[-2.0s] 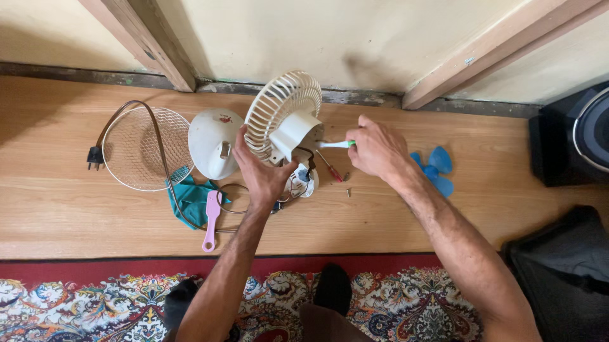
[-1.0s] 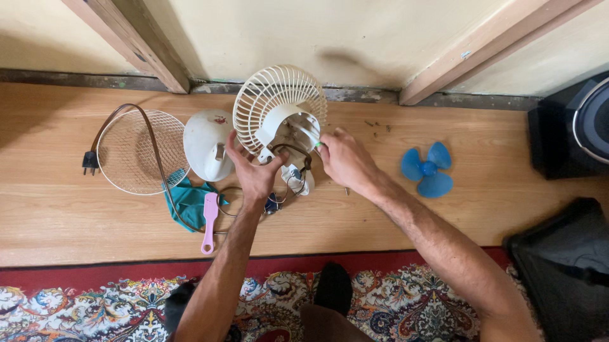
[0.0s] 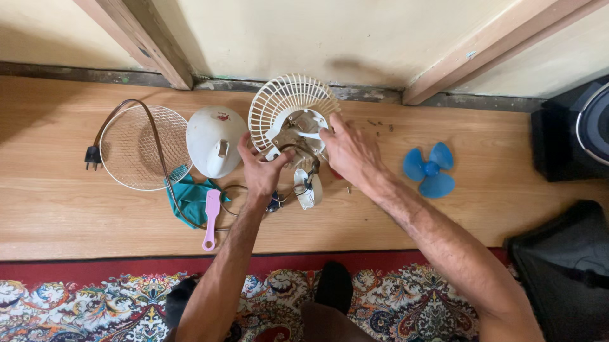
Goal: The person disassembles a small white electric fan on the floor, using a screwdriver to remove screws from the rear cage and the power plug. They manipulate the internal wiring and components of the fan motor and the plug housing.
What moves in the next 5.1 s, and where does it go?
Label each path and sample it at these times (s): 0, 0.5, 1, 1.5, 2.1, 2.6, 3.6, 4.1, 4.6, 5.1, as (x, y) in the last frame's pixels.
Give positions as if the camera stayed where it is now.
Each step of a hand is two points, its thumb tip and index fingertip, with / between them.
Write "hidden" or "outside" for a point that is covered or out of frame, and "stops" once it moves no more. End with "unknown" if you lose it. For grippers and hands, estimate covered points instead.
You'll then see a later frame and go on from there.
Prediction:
white fan rear cage with motor housing: (292, 119) (295, 123) (296, 128) (292, 123) (292, 125) (287, 127) (300, 121) (304, 121) stops
white and green toothbrush: (313, 136) (321, 139) (323, 132) (317, 123) (323, 126) (338, 133) (336, 145) (346, 138) (339, 144) (329, 138)
left hand: (291, 154)/(247, 135) (292, 155)/(249, 135) (298, 159)/(253, 136) (288, 153)/(250, 139) (301, 155)/(247, 128) (301, 155)/(244, 117) (322, 146)/(278, 90) (323, 148)/(292, 91) (331, 144)/(295, 93) (319, 139)/(282, 93)
right hand: (332, 142)/(325, 131) (339, 147)/(337, 145) (347, 142)/(341, 136) (335, 129)/(331, 117) (345, 135)/(337, 123) (362, 142)/(355, 130) (351, 153)/(350, 150) (361, 142)/(356, 138) (344, 150)/(345, 144) (336, 150)/(338, 145)

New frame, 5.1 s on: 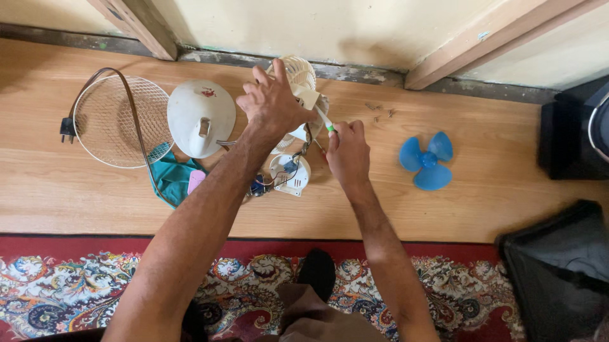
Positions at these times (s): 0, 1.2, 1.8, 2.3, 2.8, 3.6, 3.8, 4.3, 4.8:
white fan rear cage with motor housing: (299, 98) (291, 99) (289, 109) (293, 118) (294, 121) (304, 122) (303, 121) (294, 126) (289, 124)
white and green toothbrush: (325, 121) (327, 128) (316, 113) (317, 114) (323, 115) (330, 119) (333, 118) (330, 129) (310, 126)
left hand: (314, 122)/(275, 68) (308, 125)/(277, 59) (301, 124)/(273, 63) (297, 122)/(276, 66) (296, 124)/(279, 73) (303, 126)/(281, 74) (304, 125)/(282, 72) (282, 130)/(261, 84) (285, 132)/(262, 79)
right hand: (332, 134)/(335, 129) (336, 143)/(340, 136) (339, 136)/(332, 118) (343, 139)/(338, 116) (345, 132)/(340, 117) (353, 141)/(346, 121) (355, 140)/(356, 127) (344, 144)/(347, 141) (318, 144)/(326, 149)

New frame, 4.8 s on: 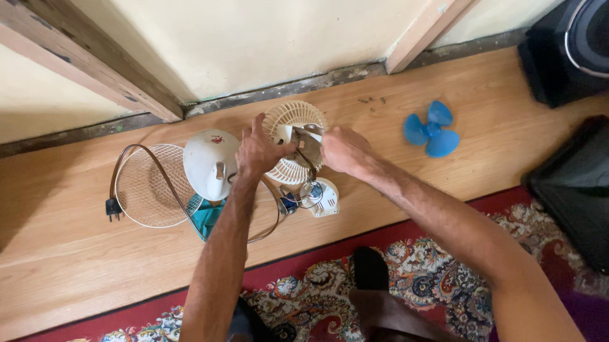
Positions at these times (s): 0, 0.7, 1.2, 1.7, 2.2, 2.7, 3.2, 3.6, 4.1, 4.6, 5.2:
white fan rear cage with motor housing: (295, 141) (296, 143) (297, 142) (298, 142) (299, 142) (299, 141) (299, 141) (302, 140) (298, 147) (306, 152) (318, 149)
white and green toothbrush: (313, 136) (316, 134) (312, 141) (316, 141) (316, 150) (315, 155) (321, 154) (319, 148) (305, 149) (301, 149) (303, 161)
left hand: (294, 149)/(260, 112) (298, 152)/(263, 113) (298, 153)/(264, 113) (297, 153)/(263, 115) (299, 153)/(263, 115) (296, 158)/(265, 115) (295, 159)/(264, 117) (294, 166)/(264, 120) (289, 169)/(263, 133) (288, 172)/(270, 137) (293, 184)/(280, 141)
right hand: (326, 149)/(333, 151) (336, 146)/(337, 145) (337, 144)/(324, 134) (334, 149)/(336, 151) (332, 159)/(338, 163) (327, 158)/(330, 160) (335, 158)/(335, 159) (336, 148)/(336, 150) (334, 155)/(314, 143) (326, 154)/(311, 144) (320, 166)/(314, 159)

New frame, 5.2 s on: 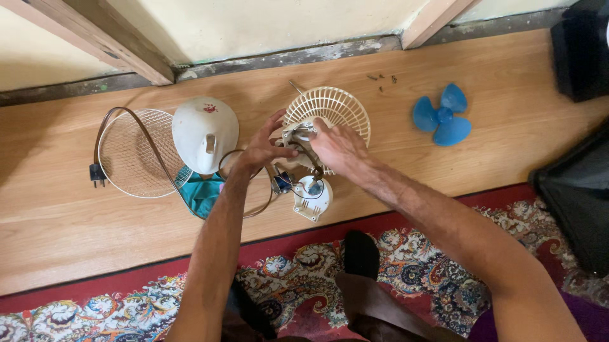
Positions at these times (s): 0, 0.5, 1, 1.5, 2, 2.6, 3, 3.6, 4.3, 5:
white fan rear cage with motor housing: (324, 123) (323, 125) (327, 125) (321, 112) (316, 99) (305, 92) (300, 92) (294, 90) (295, 91) (286, 85)
white and green toothbrush: (307, 135) (307, 147) (311, 146) (324, 133) (329, 128) (333, 125) (327, 129) (331, 123) (331, 122) (324, 121)
left hand: (295, 158)/(284, 111) (295, 160)/(285, 110) (303, 161)/(290, 112) (305, 153)/(281, 100) (305, 144)/(280, 88) (297, 138)/(265, 87) (298, 139)/(260, 92) (298, 136)/(258, 92) (300, 138)/(256, 96) (297, 134)/(242, 99)
right hand: (325, 141)/(319, 134) (337, 156)/(326, 152) (334, 148)/(325, 144) (341, 137)/(340, 133) (339, 131)/(340, 120) (348, 129)/(354, 126) (336, 132)/(340, 132) (343, 128)/(347, 126) (338, 125)/(344, 123) (338, 124)/(343, 122)

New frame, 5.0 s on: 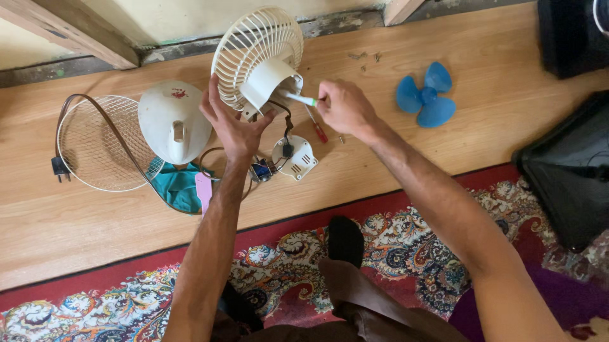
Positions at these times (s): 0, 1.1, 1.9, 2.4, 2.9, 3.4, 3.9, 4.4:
white and green toothbrush: (304, 100) (305, 110) (300, 107) (279, 109) (278, 109) (284, 105) (290, 107) (293, 117)
left hand: (275, 115)/(212, 76) (279, 118)/(213, 88) (273, 125)/(203, 95) (273, 126)/(209, 94) (272, 128)/(214, 97) (279, 129)/(218, 94) stops
right hand: (319, 103)/(324, 101) (320, 114)/(325, 109) (320, 109)/(327, 108) (291, 108)/(295, 107) (299, 108)/(299, 109) (296, 103)/(293, 98) (312, 104)/(312, 102) (310, 112)/(311, 115)

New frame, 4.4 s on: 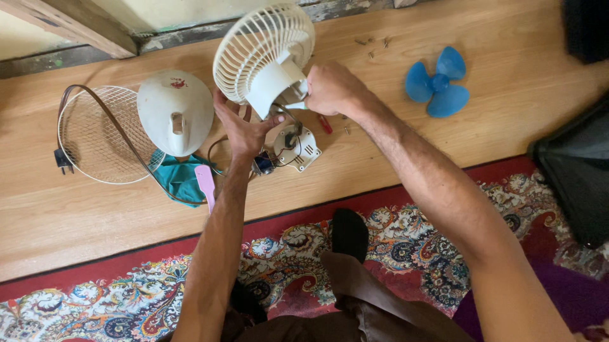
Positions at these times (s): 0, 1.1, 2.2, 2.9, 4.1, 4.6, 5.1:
white fan rear cage with motor housing: (265, 57) (254, 56) (262, 55) (267, 55) (252, 59) (259, 66) (270, 75)
white and green toothbrush: (296, 105) (301, 98) (298, 93) (296, 98) (337, 73) (328, 84) (332, 87)
left hand: (284, 117)/(220, 85) (276, 115)/(213, 85) (281, 114)/(216, 84) (286, 110)/(220, 85) (268, 106)/(225, 88) (267, 107)/(237, 107) (265, 104)/(251, 109)
right hand: (313, 101)/(314, 103) (321, 99)/(326, 96) (314, 95)/(316, 96) (314, 105)/(309, 88) (354, 90)/(356, 84) (337, 98)/(341, 89) (319, 109)/(320, 94)

